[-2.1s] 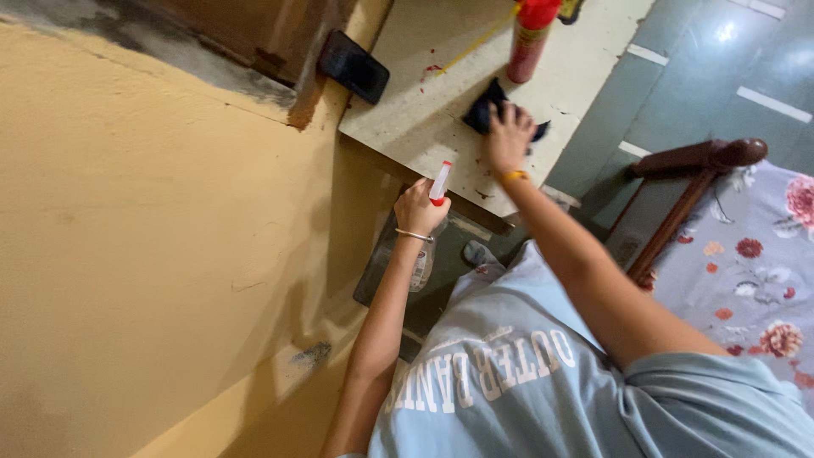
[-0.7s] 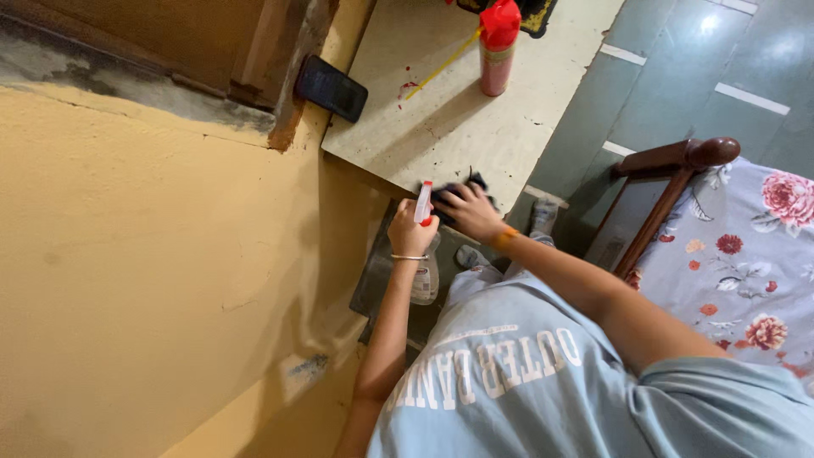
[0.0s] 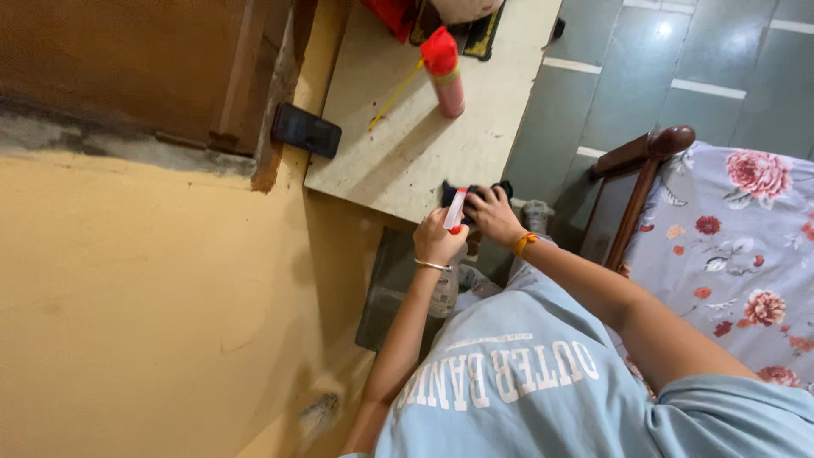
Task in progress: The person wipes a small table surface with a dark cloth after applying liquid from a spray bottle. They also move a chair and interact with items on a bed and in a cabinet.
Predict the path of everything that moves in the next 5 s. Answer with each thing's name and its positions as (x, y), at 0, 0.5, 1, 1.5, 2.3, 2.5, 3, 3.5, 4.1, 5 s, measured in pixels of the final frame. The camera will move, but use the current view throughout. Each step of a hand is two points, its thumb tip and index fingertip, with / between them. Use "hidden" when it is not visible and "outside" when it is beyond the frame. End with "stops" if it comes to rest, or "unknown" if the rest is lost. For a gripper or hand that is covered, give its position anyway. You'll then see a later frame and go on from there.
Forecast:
dark cleaning cloth: (473, 198) (538, 19) (509, 102) (475, 158) (368, 66) (363, 77) (355, 176) (479, 179) (494, 174) (561, 83)
clear spray bottle with red nozzle: (446, 267) (488, 204) (498, 191) (454, 233) (406, 231) (403, 248) (395, 269) (441, 275) (488, 244) (562, 153)
left hand: (462, 221)/(458, 215) (503, 148)/(494, 146) (504, 133)/(494, 130) (447, 177)/(436, 178) (399, 181)/(386, 180) (393, 202)/(384, 201) (382, 223)/(374, 221) (439, 228)/(427, 225) (491, 187)/(481, 186) (580, 109)/(551, 90)
right hand: (477, 216)/(465, 203) (536, 47)/(524, 26) (523, 113)/(500, 105) (487, 173)/(465, 155) (373, 80)/(352, 58) (373, 109)/(351, 84) (361, 205)/(339, 194) (501, 184)/(472, 187) (508, 173)/(487, 170) (557, 97)/(548, 76)

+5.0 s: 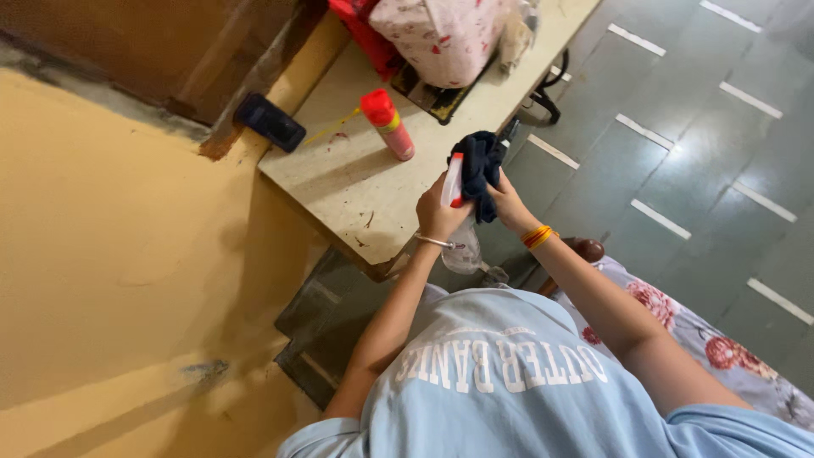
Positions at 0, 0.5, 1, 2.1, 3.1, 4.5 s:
dark cleaning cloth: (481, 169) (390, 199) (379, 202) stops
clear spray bottle with red nozzle: (459, 226) (338, 218) (317, 200) (309, 191) stops
red aerosol can with yellow straw: (388, 126) (388, 126) (388, 126) (385, 126) (394, 127) (422, 120)
left hand: (475, 197)/(457, 172) (350, 194)/(327, 190) (319, 172)/(297, 168) (318, 168)/(283, 162) (350, 129)/(352, 120) (394, 117)/(395, 115)
right hand: (482, 179)/(483, 159) (397, 184)/(401, 173) (380, 132)/(379, 106) (356, 114)/(365, 92) (384, 134)/(390, 95) (415, 127)/(422, 89)

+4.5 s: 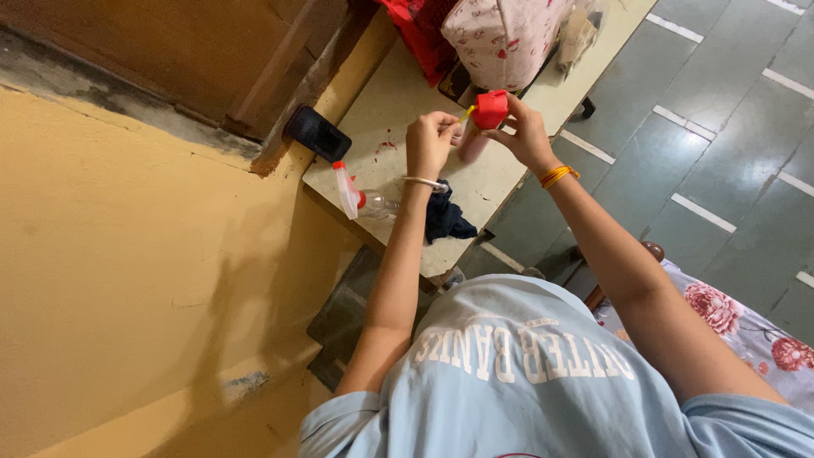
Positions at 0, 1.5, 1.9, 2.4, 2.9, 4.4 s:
dark cleaning cloth: (445, 216) (445, 216) (445, 216) (445, 216) (445, 216) (461, 173)
clear spray bottle with red nozzle: (371, 204) (371, 204) (371, 204) (371, 204) (371, 204) (410, 246)
red aerosol can with yellow straw: (482, 125) (474, 135) (457, 131) (427, 101) (420, 96) (420, 95)
left hand: (457, 124)/(457, 122) (452, 141)/(448, 123) (457, 147)/(432, 116) (436, 127)/(404, 97) (437, 140)/(410, 114) (441, 220)/(437, 213)
right hand: (482, 134)/(491, 94) (476, 142)/(481, 100) (457, 138)/(465, 97) (424, 107)/(426, 67) (421, 112)/(440, 60) (481, 207)/(475, 194)

